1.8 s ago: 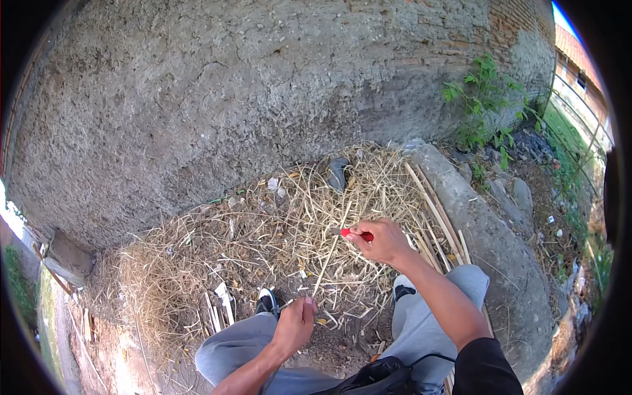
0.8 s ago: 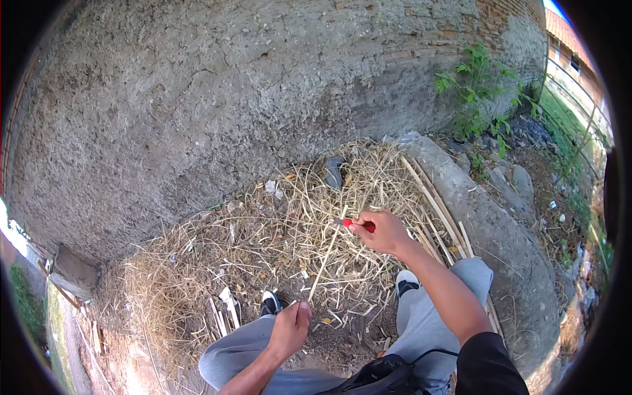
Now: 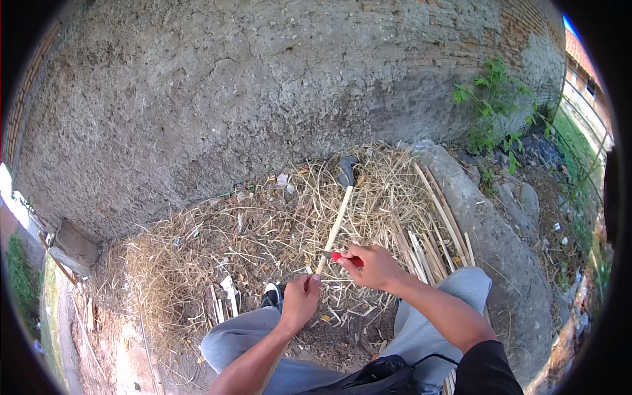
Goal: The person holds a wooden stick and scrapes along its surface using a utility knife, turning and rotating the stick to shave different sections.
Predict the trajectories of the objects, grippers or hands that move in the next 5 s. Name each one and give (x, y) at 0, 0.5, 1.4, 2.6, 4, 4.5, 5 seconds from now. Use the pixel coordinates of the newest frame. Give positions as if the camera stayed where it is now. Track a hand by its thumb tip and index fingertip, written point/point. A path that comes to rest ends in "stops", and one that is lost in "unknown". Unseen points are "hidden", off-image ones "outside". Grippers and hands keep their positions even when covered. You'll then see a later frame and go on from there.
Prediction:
long flat wooden stick: (319, 271) (324, 271) (332, 276) (317, 289) (332, 241) (326, 246) (323, 253)
red utility knife: (346, 259) (347, 262) (361, 234) (353, 232) (388, 182) (361, 230) (346, 243)
left hand: (317, 277)/(318, 286) (322, 277)/(322, 283) (328, 280)/(327, 289) (313, 296)/(315, 307) (328, 246)/(335, 258) (323, 249)/(331, 260) (318, 258)/(326, 268)
right hand: (342, 263)/(350, 260) (343, 267)/(352, 265) (354, 242)/(360, 242) (357, 235)/(360, 237) (384, 182)/(384, 186) (352, 236)/(362, 229) (342, 247)/(349, 244)

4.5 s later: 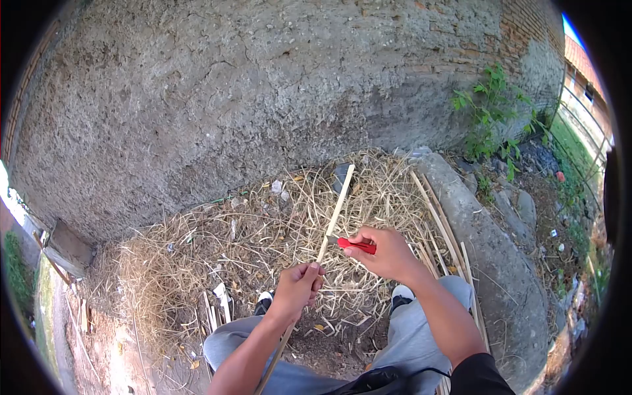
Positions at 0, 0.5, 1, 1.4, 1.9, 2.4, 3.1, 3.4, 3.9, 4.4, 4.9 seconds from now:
long flat wooden stick: (319, 261) (317, 267) (319, 275) (322, 284) (340, 310) (306, 282) (311, 282) (315, 283) (313, 285) (315, 288) (313, 296)
red utility knife: (355, 246) (339, 259) (340, 266) (344, 272) (395, 220) (364, 241) (335, 275) (338, 274) (336, 271) (343, 261) (349, 246)
left hand: (316, 264)/(324, 275) (311, 272)/(319, 283) (315, 280)/(319, 291) (319, 289)/(320, 298) (329, 313)/(328, 319) (304, 291)/(303, 295) (311, 292)/(307, 296) (313, 294)/(310, 297) (312, 296)/(311, 299) (312, 299)/(312, 303) (311, 306)/(310, 312)
right hand: (346, 252)/(356, 244) (336, 263)/(343, 260) (335, 270)/(344, 267) (341, 276)/(349, 274) (384, 228)/(389, 229) (361, 241)/(365, 244) (329, 278)/(337, 276) (332, 278)/(342, 276) (331, 275)/(340, 273) (338, 264)/(347, 262) (346, 249)/(353, 248)

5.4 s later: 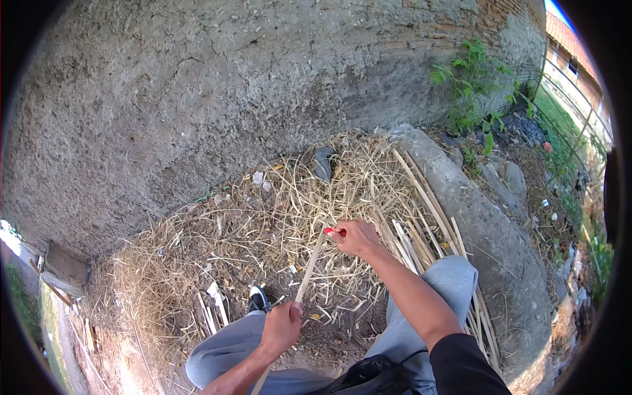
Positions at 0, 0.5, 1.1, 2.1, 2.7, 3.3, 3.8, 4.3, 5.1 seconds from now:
long flat wooden stick: (298, 299) (253, 299) (269, 282) (305, 274) (307, 276) (309, 275) (311, 272) (311, 270) (300, 266)
red utility knife: (335, 232) (376, 223) hidden (343, 221) (345, 222) (346, 224) (348, 222) (351, 222) (333, 246)
left hand: (295, 305)/(296, 313) (252, 309)/(256, 317) (269, 289)/(273, 298) (305, 282)/(312, 291) (312, 283)/(314, 286) (314, 283)/(311, 283) (318, 276)/(314, 272) (315, 274)/(316, 271) (301, 262)/(311, 270)
right hand: (333, 234)/(340, 235) (375, 222)/(381, 225) (392, 227)/(395, 222) (319, 224)/(324, 226) (325, 225)/(323, 228) (327, 225)/(325, 229) (331, 225)/(327, 224) (331, 224)/(328, 221) (333, 249)/(340, 251)

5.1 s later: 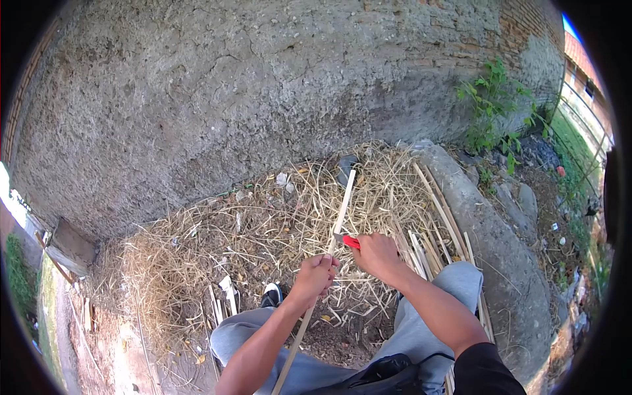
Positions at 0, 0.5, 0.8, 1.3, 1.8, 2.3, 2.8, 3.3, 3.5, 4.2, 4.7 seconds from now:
long flat wooden stick: (327, 260) (327, 258) (328, 259) (325, 252) (331, 262) (331, 289) (318, 273) (322, 263) (325, 271) (329, 306) (323, 270)
red utility knife: (358, 245) (354, 244) (355, 243) (350, 237) (358, 225) (376, 222) (356, 242) (351, 249) (355, 242) (391, 235) (390, 220)
left hand: (328, 256)/(337, 265) (328, 253)/(335, 264) (328, 259)/(331, 267) (326, 257)/(330, 266) (333, 266)/(334, 276) (327, 295)/(328, 306) (316, 277)/(319, 289) (323, 270)/(325, 278) (325, 277)/(327, 286) (323, 315)/(323, 325) (316, 272)/(315, 286)
right hand: (358, 247)/(364, 250) (358, 248)/(360, 250) (357, 246)/(358, 249) (353, 236)/(355, 240) (360, 225)/(362, 228) (376, 222)/(376, 224) (360, 246)/(361, 244) (355, 249)/(355, 252) (357, 242)/(358, 245) (386, 234)/(387, 235) (370, 204)/(367, 213)

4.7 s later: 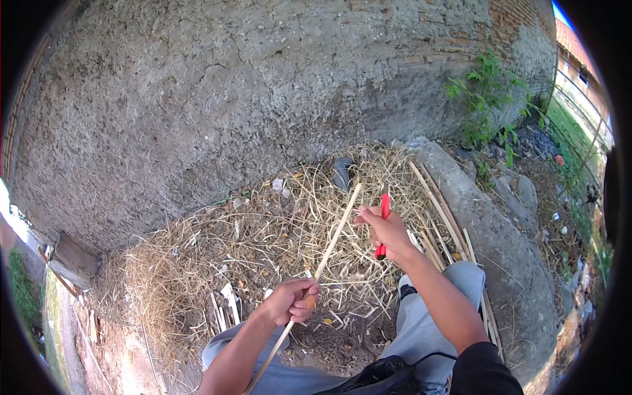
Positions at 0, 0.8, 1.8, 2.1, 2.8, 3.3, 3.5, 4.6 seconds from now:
long flat wooden stick: (317, 276) (339, 269) (341, 268) (346, 269) (343, 269) (346, 265) (348, 264) (326, 266)
red utility knife: (383, 223) (389, 209) (384, 214) (391, 210) (377, 214) (384, 210) (386, 207) (354, 248)
left hand: (310, 279)/(309, 293) (336, 268)/(342, 283) (342, 276)/(341, 283) (348, 324)/(359, 288) (340, 317)/(351, 292) (342, 305)/(344, 279) (349, 281)/(356, 280) (327, 269)/(327, 279)
right hand: (362, 208)/(360, 217) (370, 195)/(363, 198) (363, 203)/(361, 208) (374, 193)/(370, 203) (369, 189)/(362, 202) (372, 186)/(366, 196) (370, 188)/(364, 201) (345, 252)/(354, 251)

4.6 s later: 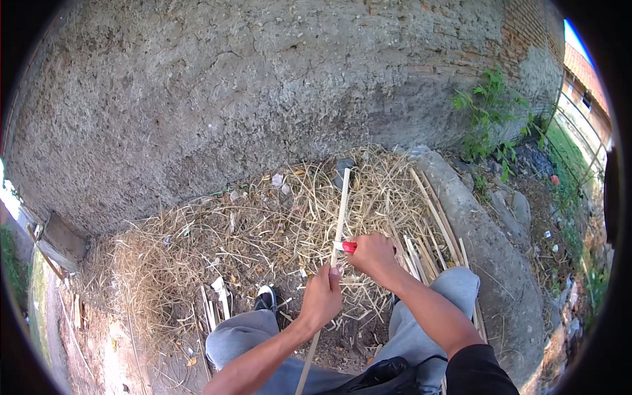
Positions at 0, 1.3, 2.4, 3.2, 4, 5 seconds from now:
long flat wooden stick: (333, 265) (318, 277) (332, 281) (327, 289) (332, 295) (325, 304)
red utility knife: (360, 248) (383, 243) (368, 254) (365, 259) (370, 250) (375, 242)
left hand: (334, 268)/(333, 278) (317, 283)/(320, 291) (331, 288)/(331, 292) (319, 296)/(321, 313) (329, 303)/(328, 319) (323, 307)/(324, 323)
right hand: (351, 251)/(359, 252) (379, 245)/(383, 243) (365, 258)/(371, 258) (364, 264)/(370, 264) (369, 255)/(372, 255) (372, 246)/(375, 246)

